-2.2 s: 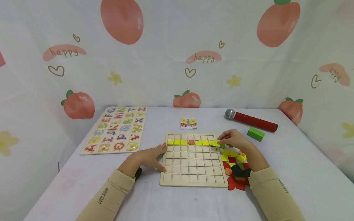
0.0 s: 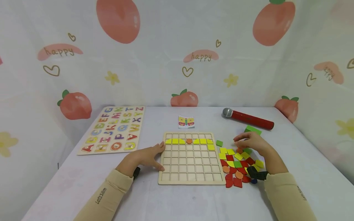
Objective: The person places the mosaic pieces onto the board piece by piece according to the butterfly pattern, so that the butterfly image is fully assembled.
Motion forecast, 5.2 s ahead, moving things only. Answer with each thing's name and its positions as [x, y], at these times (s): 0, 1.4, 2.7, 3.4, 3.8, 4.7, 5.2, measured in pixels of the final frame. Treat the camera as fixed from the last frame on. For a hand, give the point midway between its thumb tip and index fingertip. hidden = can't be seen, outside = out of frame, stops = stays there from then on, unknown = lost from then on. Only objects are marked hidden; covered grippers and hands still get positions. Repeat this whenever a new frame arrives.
orange round tile: hidden [229, 140] [204, 147] stops
yellow square tile: [223, 150] [223, 150] [223, 150] [223, 150] [223, 150] [220, 146] [201, 142]
right hand: [233, 142] [226, 138] [203, 146] [214, 145] [221, 149] [219, 144] [201, 141]

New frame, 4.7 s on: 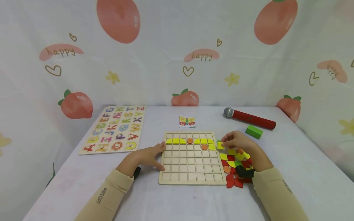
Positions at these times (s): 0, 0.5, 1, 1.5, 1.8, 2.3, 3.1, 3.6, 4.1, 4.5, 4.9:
yellow square tile: [221, 145] [201, 142] [197, 147] stops
green square tile: [220, 143] [220, 143] [220, 143] [220, 143] [220, 143] [220, 143] [221, 144] [211, 139] [193, 143] [190, 146] [190, 147]
right hand: [220, 144] [201, 141] [196, 145] [203, 139] [214, 137] [219, 143] [220, 142] [209, 137] [191, 141] [188, 144] [188, 145]

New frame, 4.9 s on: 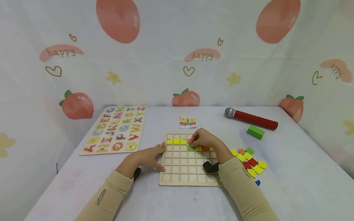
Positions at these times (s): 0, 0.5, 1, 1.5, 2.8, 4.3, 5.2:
yellow square tile: [233, 152] [233, 152] [233, 152] [233, 152] [223, 144] [184, 147] [183, 148]
right hand: [189, 146] [198, 143] [220, 145] [231, 151] [221, 143] [182, 148] [208, 142]

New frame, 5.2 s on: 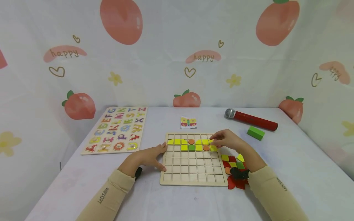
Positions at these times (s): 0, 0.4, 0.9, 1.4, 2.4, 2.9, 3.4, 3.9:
orange round tile: [241, 152] [241, 152] [241, 152] [242, 152] [226, 143] [203, 140] [182, 145] [177, 147]
right hand: [209, 142] [227, 144] [239, 151] [240, 153] [224, 141] [201, 138] [180, 143] [175, 146]

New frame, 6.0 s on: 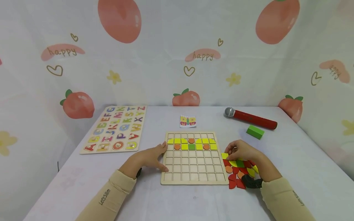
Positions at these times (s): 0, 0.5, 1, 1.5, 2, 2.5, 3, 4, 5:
yellow square tile: [225, 156] [224, 150] [199, 143] [174, 143] [170, 146] stops
right hand: [224, 157] [223, 150] [199, 142] [174, 143] [169, 146] [169, 146] [188, 139] [229, 160] [234, 167]

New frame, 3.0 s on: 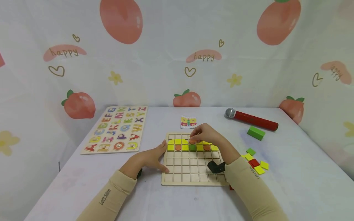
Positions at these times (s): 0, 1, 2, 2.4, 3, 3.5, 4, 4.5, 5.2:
yellow quarter-circle tile: [235, 165] [235, 165] [235, 165] [236, 164] [232, 158] [218, 153] stops
right hand: [189, 140] [229, 161] [235, 168] [235, 168] [229, 159] [217, 151] [215, 153] [221, 152] [238, 158]

